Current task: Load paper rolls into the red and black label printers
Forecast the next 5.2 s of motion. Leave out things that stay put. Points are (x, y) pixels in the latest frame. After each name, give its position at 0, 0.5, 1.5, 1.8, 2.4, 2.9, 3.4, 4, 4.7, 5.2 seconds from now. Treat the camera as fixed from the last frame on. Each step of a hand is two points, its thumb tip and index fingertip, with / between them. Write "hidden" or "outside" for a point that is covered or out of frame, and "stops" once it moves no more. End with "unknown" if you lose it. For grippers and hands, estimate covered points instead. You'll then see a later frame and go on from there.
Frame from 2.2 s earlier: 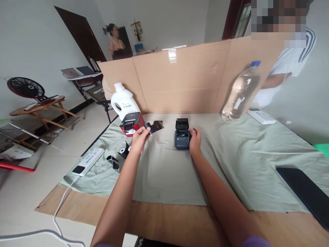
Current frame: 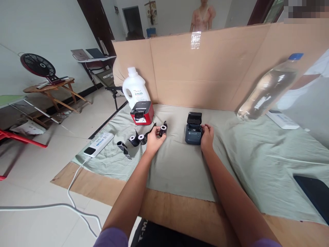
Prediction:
black paper roll: (142, 139) (142, 139) (147, 120) (160, 131) (187, 107) (188, 120) (191, 125) (193, 127) (192, 130) (193, 129)
left hand: (165, 134)/(162, 130) (162, 137)/(159, 136) (144, 121)/(144, 121) (160, 125)/(159, 123) (195, 116)/(185, 103) (188, 115)/(190, 118) (188, 115)/(192, 124) (201, 143)/(202, 148) (196, 139)/(191, 133) (195, 139)/(195, 144)
right hand: (206, 127)/(205, 125) (205, 127)/(204, 125) (205, 127)/(204, 125) (206, 127)/(204, 125) (206, 127)/(204, 125) (206, 118)/(203, 117) (194, 125)/(188, 123) (197, 128)/(192, 124) (195, 126)/(194, 123) (199, 118)/(202, 117)

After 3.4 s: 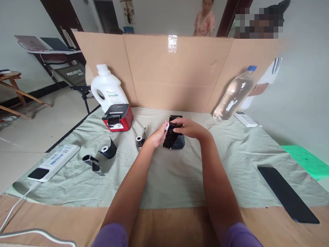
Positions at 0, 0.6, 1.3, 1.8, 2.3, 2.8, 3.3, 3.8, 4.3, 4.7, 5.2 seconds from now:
small black label printer: (178, 140) (178, 140) (170, 138) (172, 135) (170, 139) (167, 138) (166, 139) (168, 138) (169, 138) (171, 138) (173, 138)
left hand: (169, 118)/(173, 128) (183, 147)/(184, 151) (178, 143)/(173, 137) (177, 144)/(177, 148) (179, 147)/(177, 148) (179, 148)/(178, 148) (178, 148)/(178, 147) (178, 147)/(178, 147) (178, 148)/(178, 147) (178, 147)/(178, 147) (167, 142)/(166, 137)
right hand: (175, 129)/(169, 127) (178, 130)/(174, 127) (177, 129)/(175, 126) (180, 121)/(182, 119) (178, 130)/(176, 127) (175, 133)/(174, 124) (175, 135)/(175, 125) (175, 132)/(175, 127) (175, 134)/(176, 128) (175, 134)/(176, 128) (178, 127)/(182, 126)

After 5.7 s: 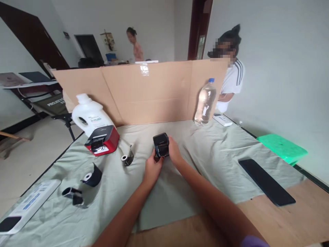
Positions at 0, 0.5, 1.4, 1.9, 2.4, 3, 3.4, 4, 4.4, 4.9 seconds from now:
small black label printer: (161, 145) (210, 131) stops
red label printer with black lid: (103, 141) (103, 141) (103, 141) (102, 140) (122, 127) (162, 145) (162, 146) stops
left hand: (164, 155)/(161, 147) (211, 137)/(209, 133) (86, 134)/(81, 134) (89, 141)/(93, 141) (103, 132)/(106, 124) (153, 151)/(151, 142) (152, 152)/(151, 143) (151, 152)/(152, 148) stops
right hand: (170, 134)/(164, 141) (230, 124)/(214, 125) (171, 127)/(168, 124) unknown

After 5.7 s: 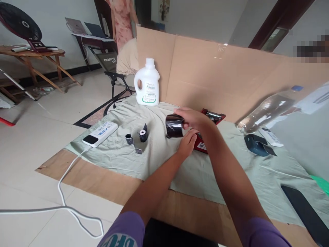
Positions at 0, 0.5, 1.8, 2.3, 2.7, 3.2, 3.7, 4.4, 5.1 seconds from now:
red label printer with black lid: (207, 130) (206, 134) (214, 137) (215, 136) (216, 135) (214, 134) (213, 135) stops
black paper roll: (172, 133) (172, 133) (203, 126) (207, 132) (210, 134) (212, 136) hidden hidden hidden
black paper roll: (175, 126) (159, 136) (158, 127) stops
left hand: (195, 135)/(201, 133) (195, 135)/(201, 132) (199, 137)/(196, 130) (202, 142)/(208, 140) (209, 141)/(212, 139) (210, 149)/(214, 148) (211, 151)/(216, 152) (211, 152)/(216, 152) (204, 142)/(204, 131)
right hand: (172, 111)/(176, 117) (154, 126)/(155, 128) (210, 125)/(209, 122) (212, 135)/(207, 129) (213, 128)/(209, 128) (227, 118)/(224, 120) (219, 135)/(218, 124) stops

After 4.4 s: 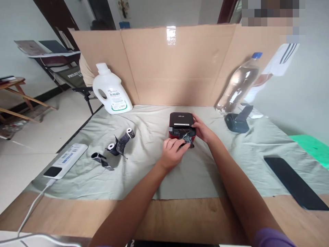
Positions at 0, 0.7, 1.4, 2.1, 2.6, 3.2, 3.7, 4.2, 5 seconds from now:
small black label printer: (237, 123) (237, 123) (237, 123) (237, 123) (237, 123) (237, 123) (236, 122) (206, 127) (176, 149)
red label printer with black lid: (182, 128) (182, 129) (181, 129) (131, 105) (126, 111) (121, 117) stops
left hand: (183, 146)/(189, 145) (176, 138)/(174, 126) (173, 135)/(168, 124) (122, 110)/(124, 109) unknown
right hand: (192, 126)/(187, 114) (192, 127)/(187, 115) (193, 131)/(190, 121) (134, 115)/(136, 98) unknown

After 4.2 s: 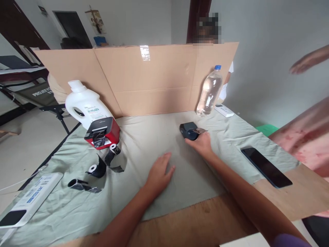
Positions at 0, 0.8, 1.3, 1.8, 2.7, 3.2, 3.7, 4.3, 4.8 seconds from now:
small black label printer: (189, 131) (164, 158) (166, 159) (165, 158) (165, 158) (164, 155) (164, 157) (162, 154) (163, 154)
black paper roll: hidden hidden hidden hidden (165, 154) (164, 150) (152, 142) (125, 158) (126, 154)
left hand: (174, 166)/(172, 152) (154, 154)/(157, 158) (154, 154)/(157, 154) (155, 155)/(158, 153) (157, 149)/(158, 142) (160, 149)/(161, 148) (150, 144)/(152, 143) (133, 149)/(128, 151) (114, 150)/(114, 145)
right hand: (187, 139)/(192, 134) (157, 170)/(168, 158) (157, 170)/(167, 156) (158, 170)/(169, 156) (158, 170)/(169, 158) (157, 171)/(169, 157) (158, 170)/(169, 154) stops

